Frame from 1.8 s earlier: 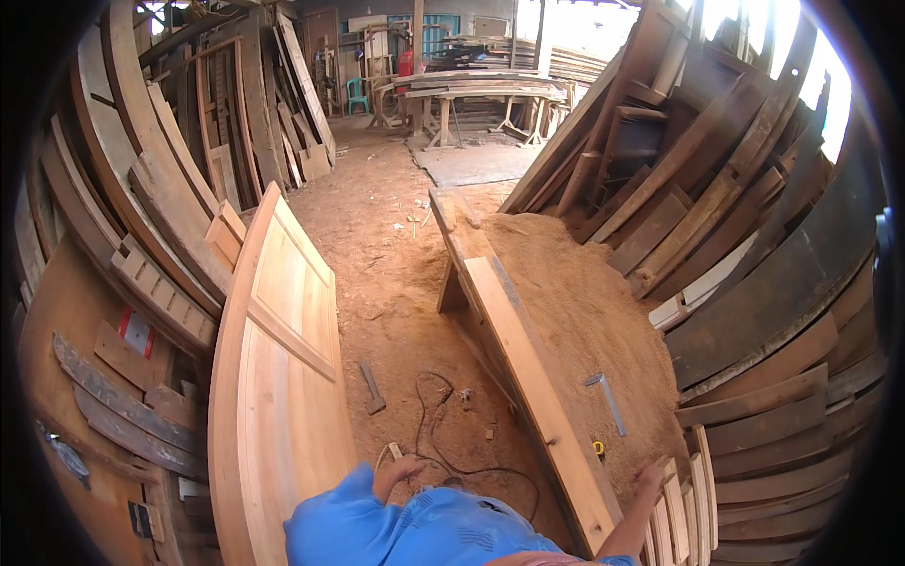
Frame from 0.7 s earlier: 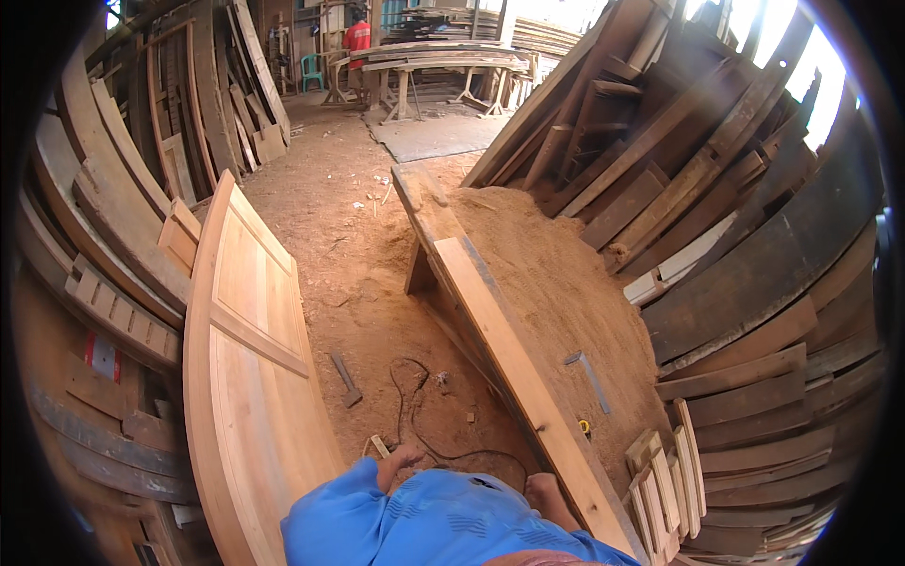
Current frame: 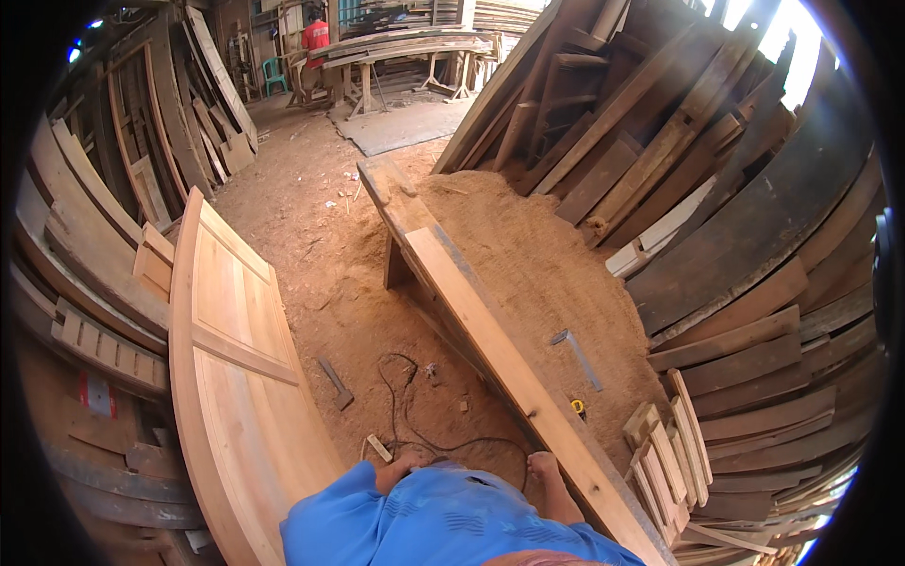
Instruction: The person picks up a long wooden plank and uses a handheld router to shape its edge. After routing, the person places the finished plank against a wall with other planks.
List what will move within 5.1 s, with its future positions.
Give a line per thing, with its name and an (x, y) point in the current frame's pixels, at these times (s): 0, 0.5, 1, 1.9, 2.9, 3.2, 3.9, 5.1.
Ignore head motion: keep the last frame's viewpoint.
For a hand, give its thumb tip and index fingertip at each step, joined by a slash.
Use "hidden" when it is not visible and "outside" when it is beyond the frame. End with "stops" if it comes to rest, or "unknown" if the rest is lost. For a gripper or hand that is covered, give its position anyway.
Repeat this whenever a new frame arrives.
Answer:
left hand: (430, 467)/(433, 464) (441, 447)/(438, 437) (521, 476)/(544, 448) (541, 479)/(588, 473) (610, 547)/(642, 550) (611, 549)/(643, 554) (603, 555)/(612, 549) unknown
right hand: (532, 460)/(531, 464) (523, 497)/(526, 496) (526, 556)/(520, 558) outside outside outside outside outside

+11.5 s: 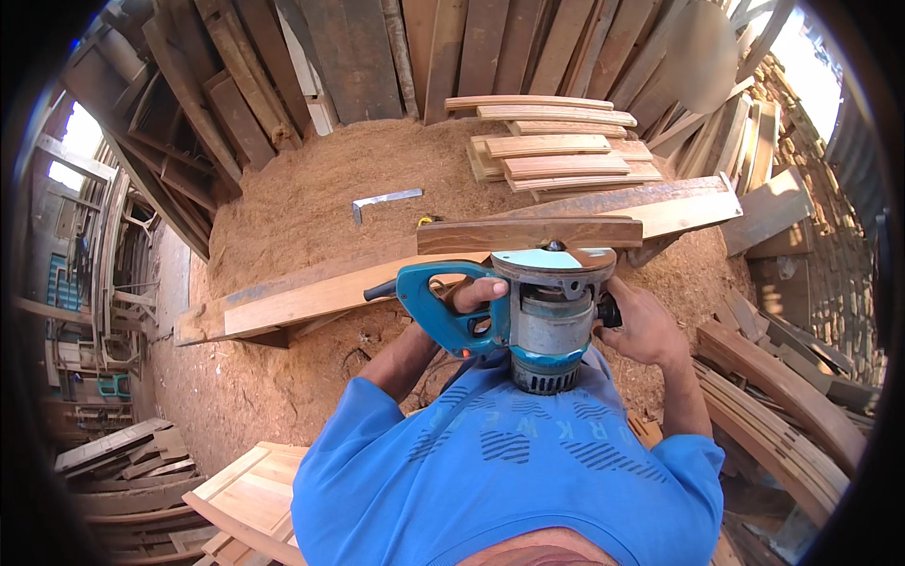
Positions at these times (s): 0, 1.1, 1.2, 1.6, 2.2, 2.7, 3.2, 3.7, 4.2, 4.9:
teal handheld router with wooden fence: (520, 308) (503, 297) (509, 296) (515, 292) (522, 306) (527, 314) (525, 312) (541, 330) (511, 301) (607, 305)
right hand: (602, 328)/(605, 297) (576, 347)/(546, 301) (578, 343)/(544, 308) (589, 326)/(603, 281) (600, 335)/(608, 308) (601, 338)/(606, 302) (604, 333)/(610, 302) (605, 344)/(602, 305) (596, 335)/(600, 308) (587, 328)/(578, 321)

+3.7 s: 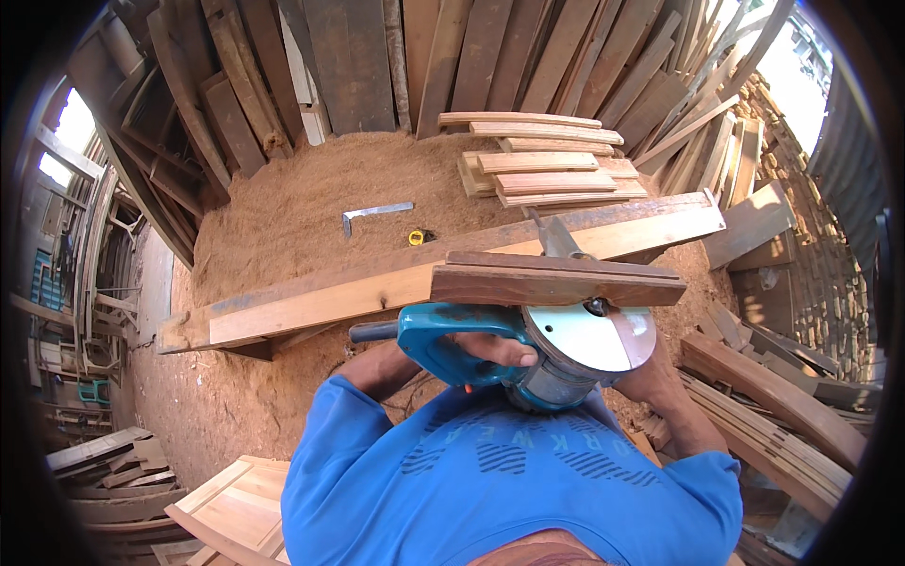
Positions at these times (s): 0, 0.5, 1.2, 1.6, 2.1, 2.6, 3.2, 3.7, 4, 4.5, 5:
teal handheld router with wooden fence: (540, 340) (510, 312) (598, 316) (622, 336) (615, 319) (663, 313) (716, 299) (728, 258) (722, 245) (714, 243) (724, 239)
left hand: (534, 362)/(555, 312) (519, 291)/(539, 277) (597, 307)/(604, 313) (596, 343)/(600, 336) (613, 345)/(611, 327) (598, 289)/(605, 247) (618, 245)/(616, 220) (619, 242)/(614, 222) (622, 243)/(616, 224) stops
right hand: (601, 352)/(598, 315) (590, 345)/(593, 318) (579, 339)/(570, 332) (617, 345)/(609, 340) (619, 336)/(613, 333) (662, 319)/(666, 321) (708, 311)/(713, 311) (717, 270)/(722, 269) (699, 253)/(707, 253) (683, 245)/(692, 247) (696, 242)/(704, 243)

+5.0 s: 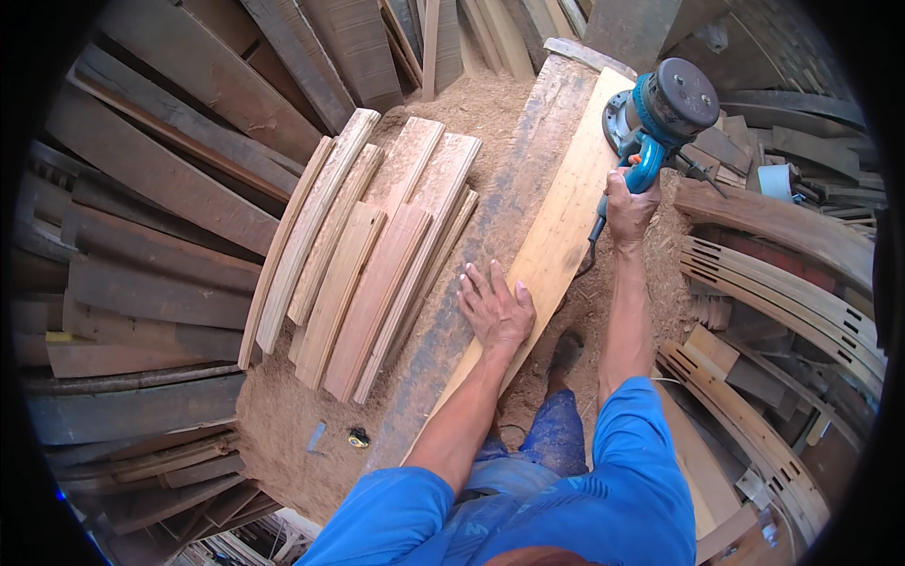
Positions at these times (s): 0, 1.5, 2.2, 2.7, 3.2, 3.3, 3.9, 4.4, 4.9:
teal handheld router with wooden fence: (658, 122) (606, 250) (624, 198) (657, 120) (668, 83) (663, 100) (561, 322) (599, 256) (649, 148)
left hand: (518, 285)/(489, 262) (510, 283)/(486, 259) (513, 283)/(489, 260) (515, 285)/(493, 261) (510, 288)/(489, 264) (509, 286)/(489, 264) (489, 312)/(479, 293) (492, 323)/(481, 304) (488, 326)/(477, 305)
right hand: (614, 172)/(629, 157) (546, 307)/(564, 293) (580, 232)/(598, 218) (610, 175)/(624, 159) (634, 117)/(646, 104) (627, 146)/(640, 131) (505, 374)/(522, 364) (553, 293)/(570, 280) (597, 198)/(613, 180)

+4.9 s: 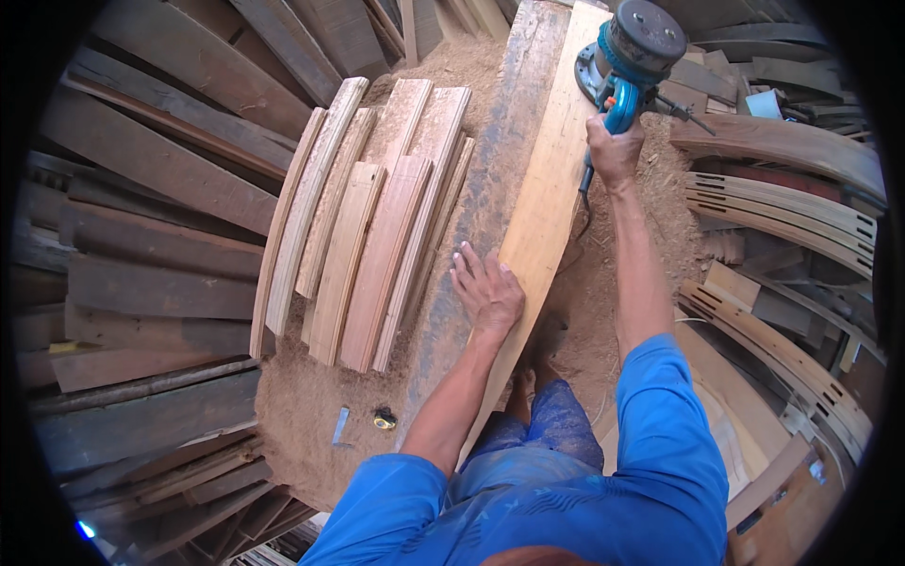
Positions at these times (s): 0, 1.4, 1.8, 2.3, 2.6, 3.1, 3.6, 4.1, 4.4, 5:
teal handheld router with wooden fence: (631, 64) (563, 295) (574, 258) (620, 105) (617, 142) (528, 373) (550, 319) (605, 145) (607, 156) (527, 381)
left hand: (504, 268)/(489, 249) (482, 336)/(469, 319) (484, 333)/(471, 315) (480, 335)/(468, 316) (479, 333)/(467, 314) (485, 331)/(457, 305) (492, 330)/(461, 304) (489, 329)/(459, 305) (483, 327)/(462, 309) (466, 356)/(453, 335)
right hand: (591, 118)/(604, 101) (510, 350)/(525, 339) (535, 295)/(551, 281) (583, 156)/(594, 137) (575, 201)/(588, 183) (481, 419)/(493, 413) (504, 362)/(520, 351) (575, 176)/(589, 157) (571, 184)/(586, 165) (488, 426)/(500, 414)

